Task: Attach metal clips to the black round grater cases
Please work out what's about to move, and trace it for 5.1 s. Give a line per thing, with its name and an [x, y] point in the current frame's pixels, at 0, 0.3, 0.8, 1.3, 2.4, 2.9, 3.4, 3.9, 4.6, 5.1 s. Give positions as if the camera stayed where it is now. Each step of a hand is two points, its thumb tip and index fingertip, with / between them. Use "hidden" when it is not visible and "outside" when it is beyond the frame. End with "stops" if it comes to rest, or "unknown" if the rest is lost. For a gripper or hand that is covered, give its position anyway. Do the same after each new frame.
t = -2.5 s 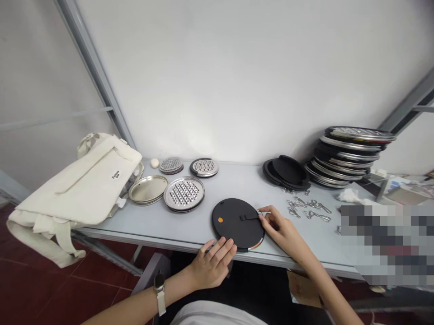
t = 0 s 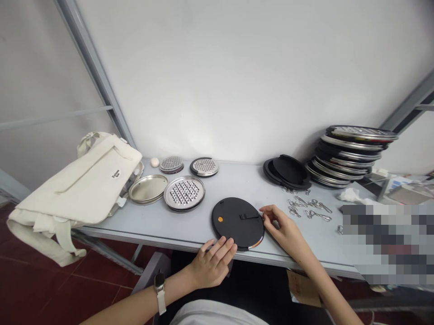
right hand: [264, 216]/[261, 213] [264, 214]/[261, 208] [267, 213]/[263, 213] [266, 213]/[265, 215] [262, 216]/[253, 211] [263, 216]/[256, 206] [264, 215]/[256, 209] [260, 217]/[256, 212] [261, 217]/[259, 214] [263, 215]/[266, 221]

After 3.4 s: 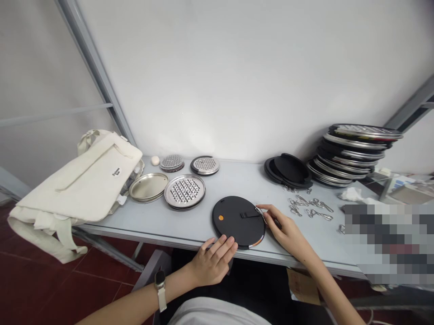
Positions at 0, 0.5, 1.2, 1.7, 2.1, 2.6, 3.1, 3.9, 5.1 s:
right hand: [265, 214]/[257, 208] [261, 216]/[257, 211] [262, 216]/[259, 213] [264, 214]/[267, 219] [265, 211]/[260, 210] [263, 216]/[258, 212] [262, 216]/[258, 213] [265, 213]/[261, 213] [261, 216]/[256, 209]

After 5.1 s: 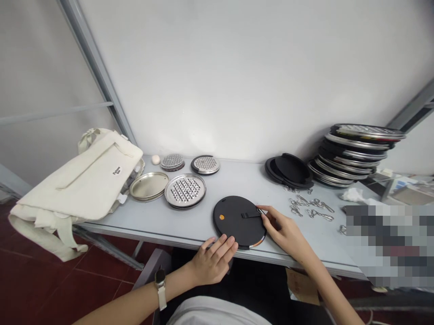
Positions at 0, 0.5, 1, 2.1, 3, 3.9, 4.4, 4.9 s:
right hand: [262, 216]/[256, 209] [262, 216]/[258, 212] [262, 216]/[260, 212] [263, 214]/[262, 216] [263, 215]/[258, 211] stops

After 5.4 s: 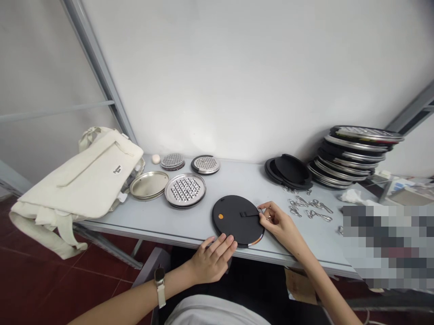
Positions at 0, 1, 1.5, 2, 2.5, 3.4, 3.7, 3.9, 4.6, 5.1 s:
left hand: [225, 257]/[236, 245] [224, 257]/[236, 244] [221, 239]/[228, 217] [221, 241]/[229, 220] stops

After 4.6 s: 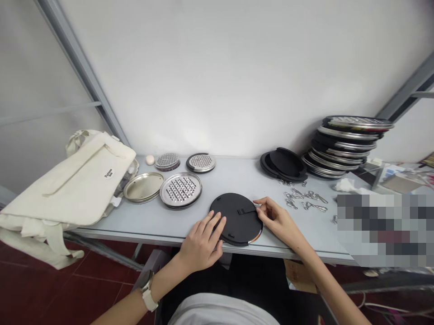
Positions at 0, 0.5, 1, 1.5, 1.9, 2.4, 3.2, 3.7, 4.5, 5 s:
left hand: [218, 240]/[226, 219] [218, 240]/[226, 219] [219, 240]/[226, 218] [218, 240]/[225, 219] [218, 240]/[226, 219] [221, 245]/[229, 221] [223, 241]/[233, 226] stops

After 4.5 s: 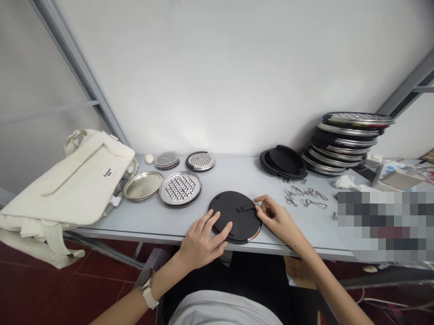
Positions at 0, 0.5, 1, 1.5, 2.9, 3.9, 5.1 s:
right hand: [257, 207]/[254, 204] [257, 207]/[254, 203] [257, 206]/[259, 210] [256, 203]/[262, 214] [259, 208]/[265, 216] [258, 206]/[265, 216] [264, 199]/[261, 205]

